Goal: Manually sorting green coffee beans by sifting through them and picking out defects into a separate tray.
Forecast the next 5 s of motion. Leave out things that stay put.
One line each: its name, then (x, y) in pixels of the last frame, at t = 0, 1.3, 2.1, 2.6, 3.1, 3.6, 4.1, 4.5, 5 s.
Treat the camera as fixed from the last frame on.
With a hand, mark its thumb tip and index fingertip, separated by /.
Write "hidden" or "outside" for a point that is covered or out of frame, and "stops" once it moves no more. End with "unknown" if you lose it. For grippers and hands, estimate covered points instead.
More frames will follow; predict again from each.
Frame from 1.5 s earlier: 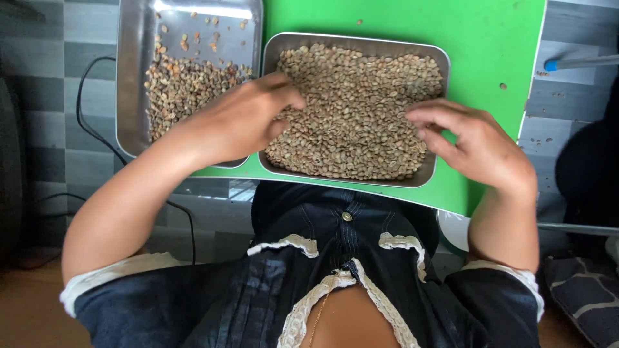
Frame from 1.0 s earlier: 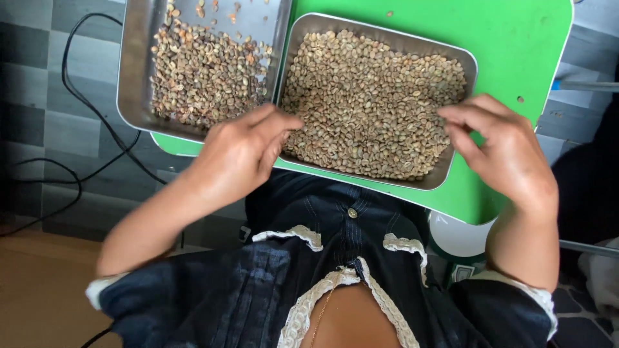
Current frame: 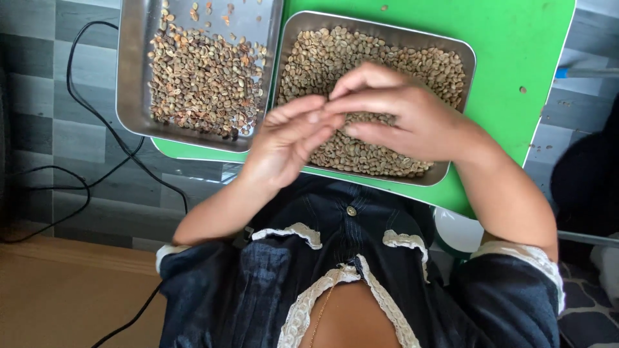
defective coffee bean: hidden (392, 110) (293, 94) hidden hidden hidden hidden hidden hidden
defective coffee bean: hidden hidden hidden (340, 107) (243, 72) hidden hidden hidden hidden
left hand: (313, 115)/(319, 96) (236, 101)/(233, 84) (244, 104)/(262, 79) (250, 115)/(239, 79) (236, 111)/(226, 83) (257, 123)/(261, 117) (291, 109)/(304, 102) (355, 106)/(356, 112) (299, 69)/(315, 51)
right hand: (352, 128)/(331, 112) (402, 117)/(396, 107) (317, 104)/(302, 92) (346, 104)/(346, 105) (253, 77)/(249, 66) (366, 115)/(352, 108) (449, 122)/(444, 99) (447, 136)/(444, 115) (442, 87)/(430, 57)

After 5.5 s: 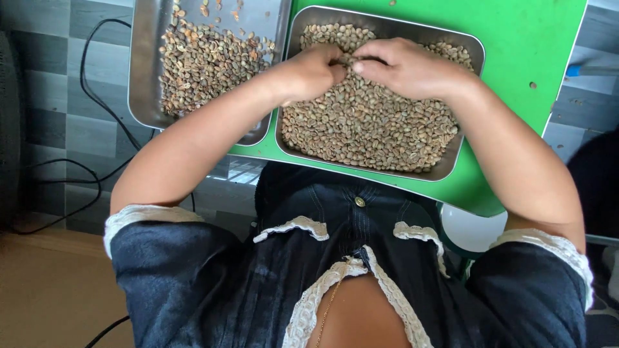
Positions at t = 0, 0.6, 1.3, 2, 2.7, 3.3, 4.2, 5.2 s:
pile of green coffee beans: (373, 104) (380, 89) (382, 97) (378, 100) (383, 98) (378, 99) (389, 98) (388, 92)
left hand: (337, 72)/(342, 76) (360, 149)/(379, 132) (348, 110)/(340, 116) (299, 115)/(300, 121) (336, 147)/(325, 138) (318, 132)/(320, 121) (374, 105)/(374, 107) (343, 142)/(362, 124)
right hand: (358, 67)/(358, 63) (400, 157)/(389, 147) (373, 134)/(365, 131) (395, 114)/(389, 108) (353, 143)/(352, 136) (456, 109)/(440, 94) (417, 157)/(413, 145) (389, 142)/(390, 123)

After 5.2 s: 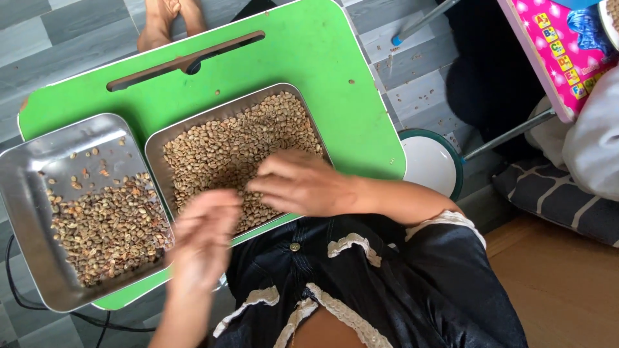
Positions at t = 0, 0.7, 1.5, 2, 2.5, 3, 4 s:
left hand: (222, 220)/(226, 198) (182, 207)/(180, 196) (205, 224)/(210, 214) (208, 217)/(209, 219) (212, 218)/(213, 219) (211, 219)/(213, 220) (216, 225)/(218, 222)
right hand: (262, 194)/(250, 183) (274, 147)/(257, 143) (298, 123)/(275, 113) (298, 139)/(275, 126) (233, 132)/(231, 138) (248, 133)/(234, 129) (232, 126)/(223, 133)

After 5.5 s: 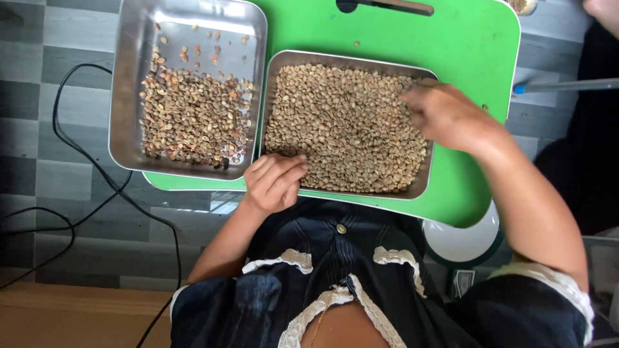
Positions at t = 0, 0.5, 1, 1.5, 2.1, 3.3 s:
right hand: (418, 119)/(411, 113) (379, 120)/(343, 97) (412, 114)/(411, 114) (422, 125)/(411, 118) (382, 126)/(371, 124) (369, 118)/(358, 109)

